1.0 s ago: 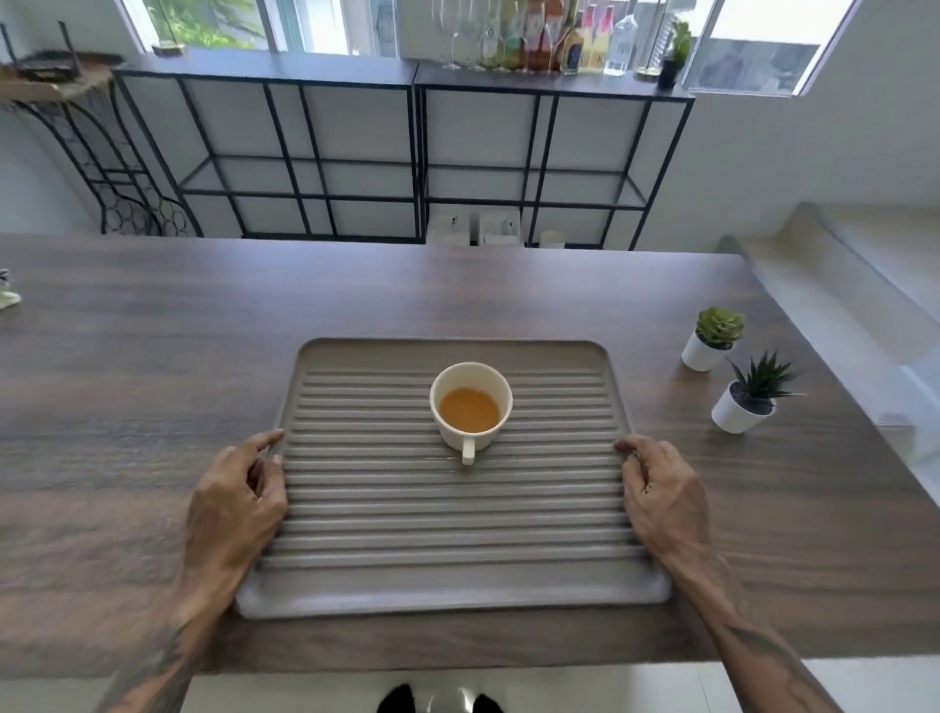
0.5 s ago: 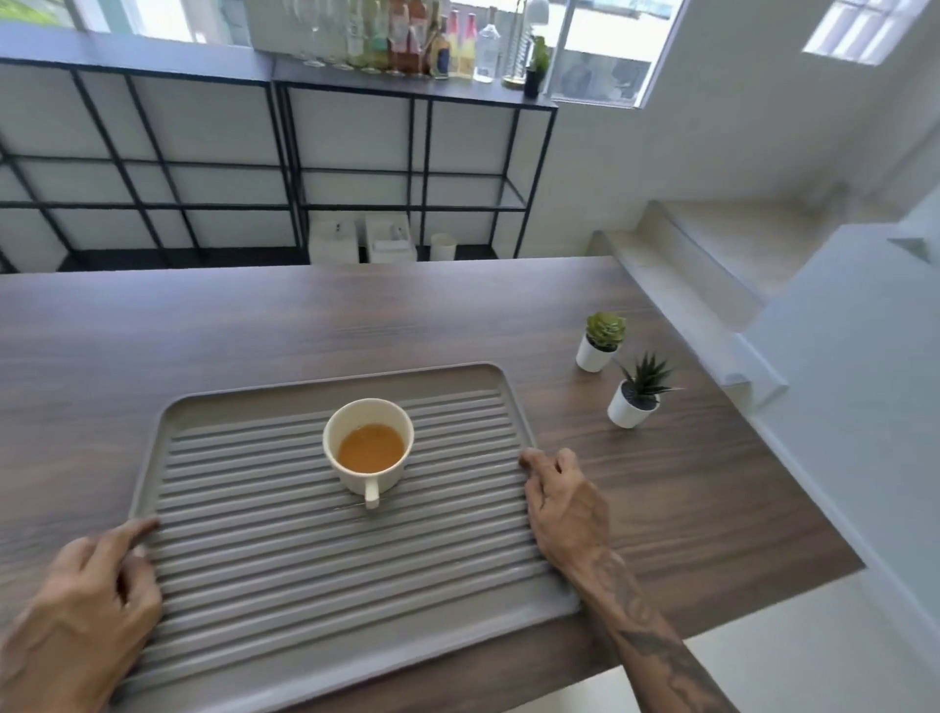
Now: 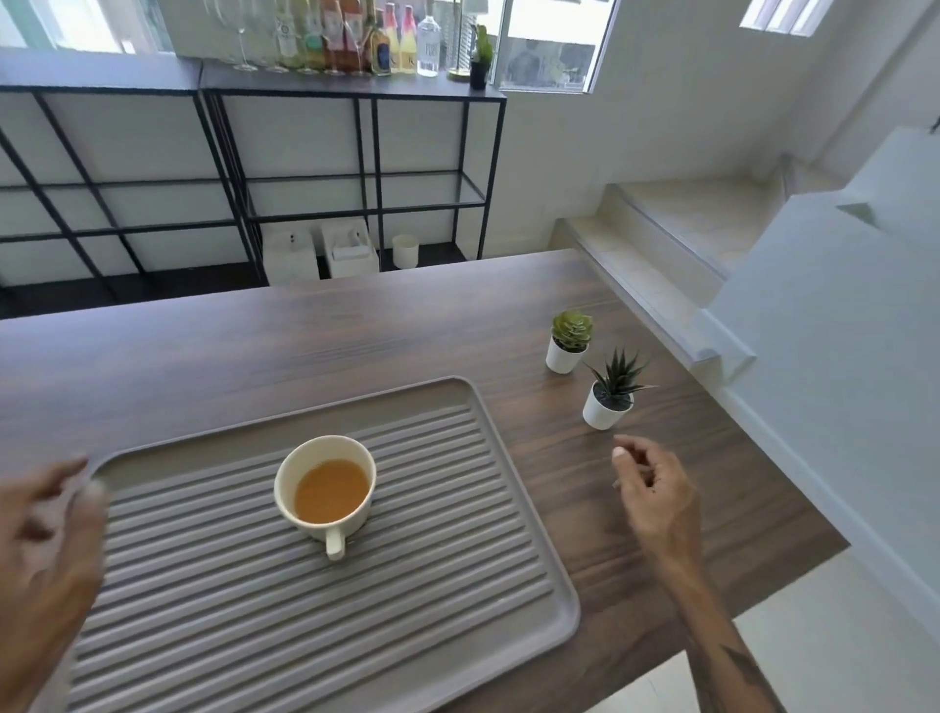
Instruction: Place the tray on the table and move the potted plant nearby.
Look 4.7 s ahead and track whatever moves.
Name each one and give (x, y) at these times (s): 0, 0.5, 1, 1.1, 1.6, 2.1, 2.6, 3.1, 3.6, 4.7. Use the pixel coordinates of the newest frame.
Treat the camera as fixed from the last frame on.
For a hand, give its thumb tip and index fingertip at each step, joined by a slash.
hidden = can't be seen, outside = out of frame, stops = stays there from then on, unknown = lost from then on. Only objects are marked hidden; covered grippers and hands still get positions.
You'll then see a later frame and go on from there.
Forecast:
round light-green succulent in white pot: (568, 341) (568, 341) (568, 339) (569, 338) (571, 339) (544, 295) (21, 285) outside outside outside
spiky dark-green succulent in white pot: (611, 394) (611, 394) (611, 391) (611, 391) (612, 392) (579, 342) (234, 256) outside outside outside
left hand: (103, 454)/(119, 428) (557, 372)/(538, 328) (572, 366)/(559, 337) (572, 366)/(559, 337) (570, 365)/(561, 335) (539, 331)/(524, 294) (101, 348)/(51, 297) outside outside (326, 572)/(296, 494)
right hand: (619, 451)/(616, 439) (576, 417)/(622, 389) (583, 408)/(612, 396) (583, 409)/(614, 395) (582, 410)/(610, 401) (545, 359)/(571, 338) (213, 309)/(232, 258) outside outside (345, 562)/(350, 478)

